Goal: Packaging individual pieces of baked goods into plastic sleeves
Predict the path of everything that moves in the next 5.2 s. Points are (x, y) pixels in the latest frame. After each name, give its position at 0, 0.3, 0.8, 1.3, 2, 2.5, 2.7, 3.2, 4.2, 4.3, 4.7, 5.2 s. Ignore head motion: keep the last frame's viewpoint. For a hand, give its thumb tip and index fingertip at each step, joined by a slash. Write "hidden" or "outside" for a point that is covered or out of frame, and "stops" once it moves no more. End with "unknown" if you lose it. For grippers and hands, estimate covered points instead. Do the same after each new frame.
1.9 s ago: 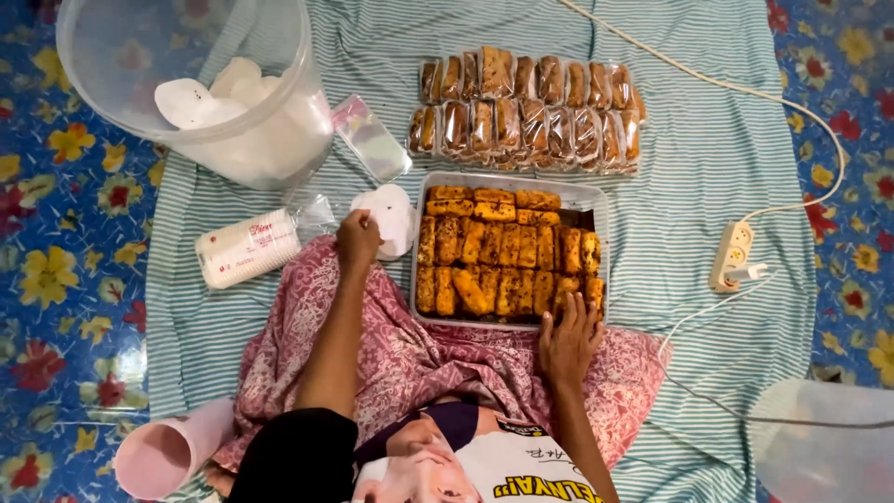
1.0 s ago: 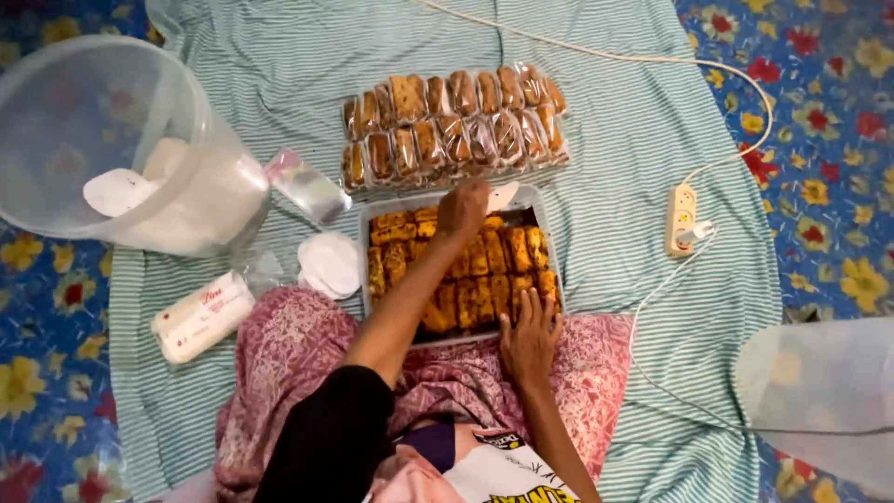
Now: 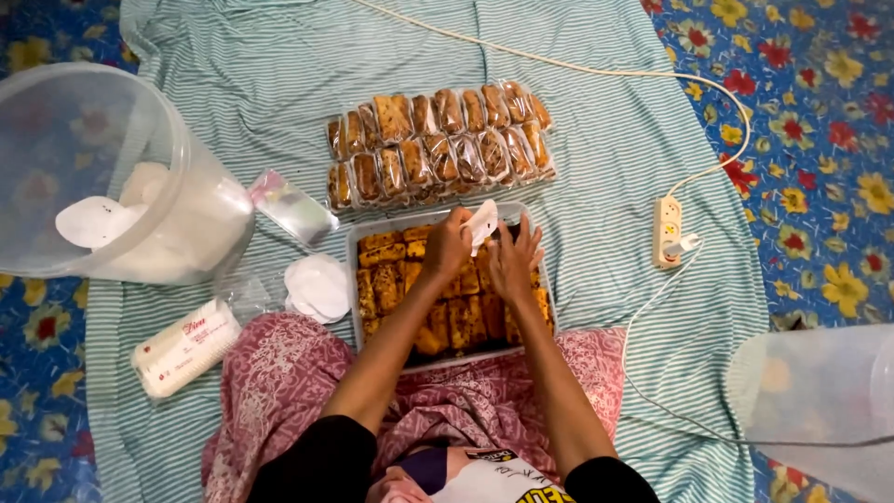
white oval paper liner: (482, 224) (483, 223) (482, 223) (464, 301) (428, 356) (364, 343) (345, 332) (362, 324) (349, 329) (353, 328) (375, 328) (380, 318)
golden oblong cake piece: (429, 340) (429, 340) (429, 340) (429, 340) (429, 340) (429, 340) (429, 340) (429, 340) (422, 323) (421, 325) (402, 320) (385, 324)
left hand: (467, 229)/(470, 218) (470, 229)/(473, 216) (468, 229)/(471, 217) (452, 311)/(444, 291) (425, 358)/(419, 349) (355, 343)/(357, 342) (341, 331)/(337, 327) (330, 316)/(352, 322) (321, 318)/(337, 343) (324, 318)/(342, 346) (350, 323)/(378, 326) (361, 324)/(378, 315)
right hand: (492, 243)/(497, 222) (491, 252)/(481, 228) (498, 253)/(502, 230) (459, 304)/(467, 302) (429, 356)/(444, 331) (437, 364)/(442, 348) (453, 344)/(458, 329) (413, 346)/(429, 313) (421, 344)/(429, 320) (424, 341)/(429, 322) (402, 341)/(411, 318) (379, 346)/(396, 321)

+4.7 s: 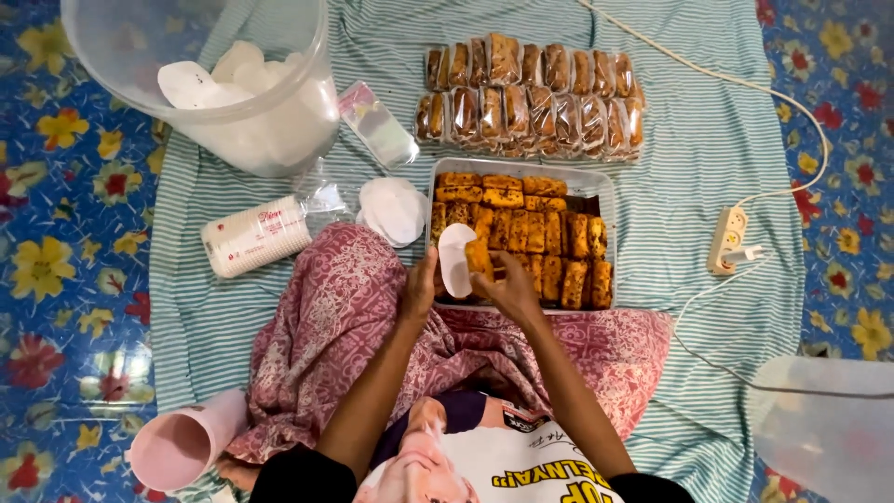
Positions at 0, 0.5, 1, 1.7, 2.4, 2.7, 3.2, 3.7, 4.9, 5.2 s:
white oval paper liner: (455, 260) (459, 251) (462, 259) (483, 277) (500, 274) (507, 276) (510, 282) (507, 285) (506, 282) (510, 272)
golden oblong cake piece: (478, 260) (465, 258) (462, 260) (483, 278) (501, 275) (508, 277) (510, 284) (506, 287) (505, 283) (505, 275)
left hand: (438, 247)/(453, 259) (442, 253)/(452, 250) (462, 270)/(458, 261) (482, 278)/(479, 264) (498, 297)/(490, 264) (500, 301)/(492, 277) (507, 312)/(497, 284) (502, 314)/(490, 291) (510, 313)/(498, 269) (499, 295)/(505, 263)
right hand: (474, 279)/(484, 260) (456, 277)/(474, 258) (461, 278)/(477, 249) (492, 270)/(481, 266) (549, 265)/(506, 253) (556, 271)/(512, 255) (542, 276)/(511, 262) (536, 280)/(509, 266) (547, 275)/(504, 262) (554, 266)/(505, 258)

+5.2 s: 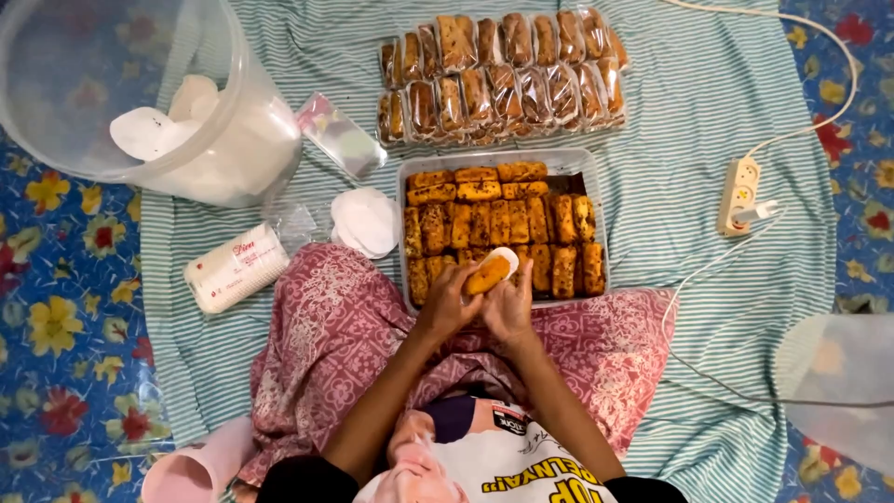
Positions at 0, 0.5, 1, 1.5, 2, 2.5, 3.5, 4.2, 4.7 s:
white oval paper liner: (492, 270) (485, 228) (478, 222) (468, 226) stops
golden oblong cake piece: (486, 274) (483, 231) (474, 222) (465, 226) stops
clear plastic sleeve: hidden hidden hidden hidden hidden hidden (344, 136) (365, 185) (441, 261)
left hand: (480, 297)/(480, 263) (467, 246)/(472, 220) (480, 239)/(465, 219) (531, 300)/(532, 256) (496, 250)/(506, 253) (500, 269)/(500, 229) (368, 173)/(358, 157) (354, 175)/(354, 175) (396, 252)/(404, 254)
right hand: (533, 259)/(482, 257) (555, 213)/(519, 211) (554, 224)/(525, 224) (534, 244)/(499, 234) (490, 268)/(507, 221) (557, 296)/(573, 266) (567, 288)/(578, 269) (565, 289)/(574, 272) (513, 285)/(485, 265)

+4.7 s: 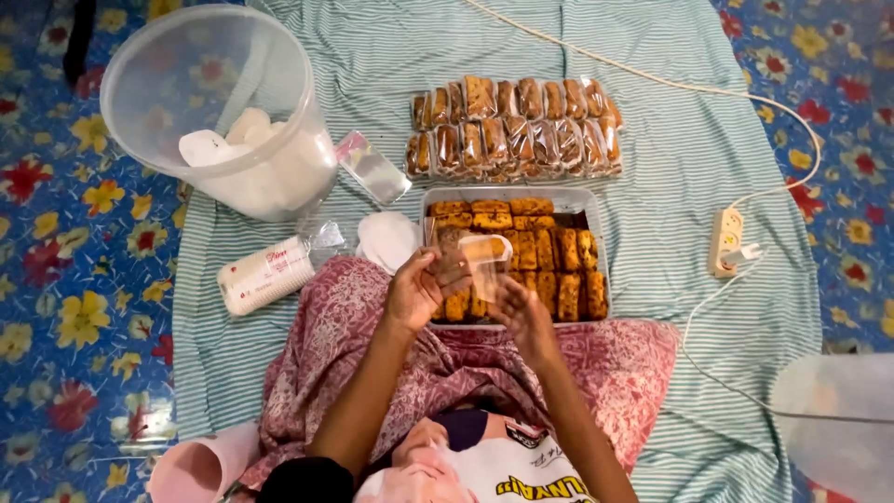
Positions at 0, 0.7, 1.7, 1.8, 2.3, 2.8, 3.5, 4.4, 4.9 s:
clear plastic sleeve: (468, 265) (482, 283) (485, 278) (488, 277) (515, 263) (502, 281) (499, 293) (524, 276) (545, 280)
left hand: (430, 254)/(436, 257) (437, 265)/(442, 262) (458, 269)/(446, 254) (462, 271)/(441, 247) (515, 311)/(508, 270) (492, 285)/(489, 277) (489, 293)/(488, 289) (489, 300)/(493, 279) (519, 307)/(516, 285)
right hand: (532, 290)/(505, 276) (520, 294)/(522, 294) (516, 278)/(515, 280) (514, 276)/(513, 278) (510, 281)/(512, 284) (522, 284)/(517, 283) (509, 299)/(513, 294) (485, 313)/(491, 322) (574, 268)/(541, 247)

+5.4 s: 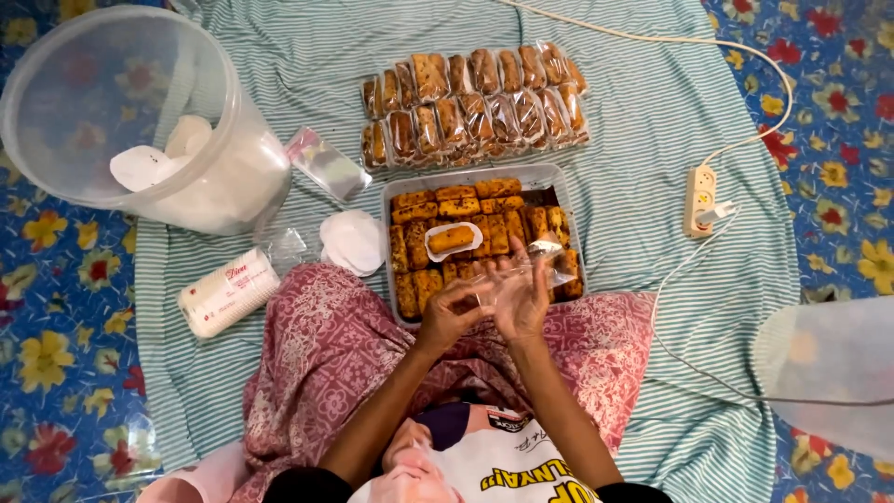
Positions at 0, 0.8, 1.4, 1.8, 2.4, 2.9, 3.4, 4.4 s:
white oval paper liner: (453, 240) (453, 240) (462, 235) (464, 235) (475, 242) (497, 314) (512, 306) (516, 295)
golden oblong cake piece: (451, 239) (451, 239) (458, 235) (460, 236) (469, 244) (490, 317) (506, 308) (511, 298)
clear plastic sleeve: (528, 277) (542, 281) (549, 281) (554, 283) (562, 278) (557, 284) (539, 286) (529, 274)
left hand: (498, 310)/(490, 285) (472, 279)/(468, 256) (459, 253)/(452, 218) (457, 252)/(449, 225) (462, 259)/(460, 230) (487, 339)/(489, 305) (509, 326)/(499, 298) (495, 329)/(496, 319)
right hand: (546, 262)/(515, 237) (564, 258)/(541, 247) (578, 260)/(554, 250) (583, 263)/(558, 253) (597, 259)/(565, 240) (591, 262)/(557, 239) (574, 270)/(538, 247) (553, 258)/(518, 245)

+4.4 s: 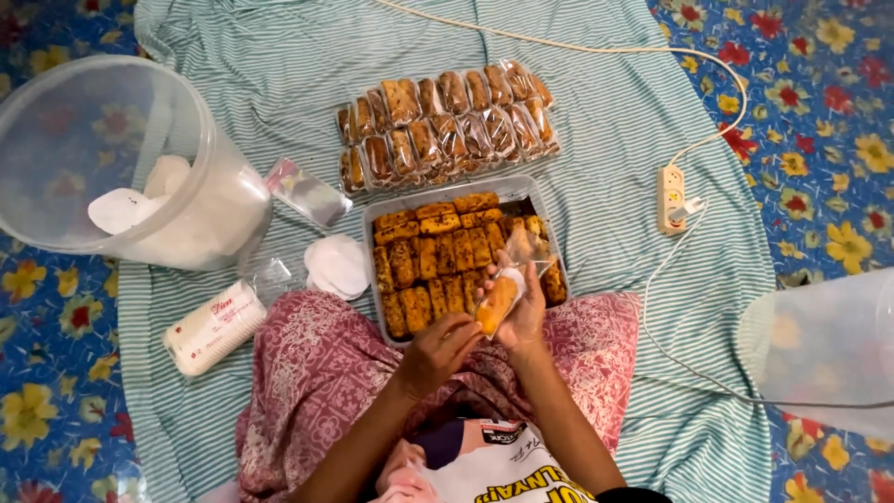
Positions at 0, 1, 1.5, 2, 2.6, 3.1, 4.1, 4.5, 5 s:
white oval paper liner: (500, 300) (491, 267) (497, 278) (496, 280) (486, 281) (484, 271) (494, 261) stops
golden oblong cake piece: (496, 305) (489, 272) (494, 281) (494, 282) (483, 284) (476, 269) (487, 254) stops
clear plastic sleeve: (511, 279) (493, 271) (495, 280) (495, 282) (483, 283) (479, 271) (489, 258) stops
left hand: (481, 336)/(482, 325) (481, 306)/(482, 304) (477, 312)/(474, 313) (481, 323)/(480, 318) (460, 314)/(452, 305) (466, 305)/(454, 291) (472, 286)/(467, 283) (465, 285)/(466, 280) (466, 284)/(469, 273)
right hand: (534, 262)/(498, 253) (510, 259)/(469, 260) (536, 261)/(489, 248) (545, 272)/(486, 261) (500, 282)/(489, 256) (487, 277)/(489, 257) (483, 261)/(496, 242) (500, 253)/(496, 244) (501, 259)/(498, 240)

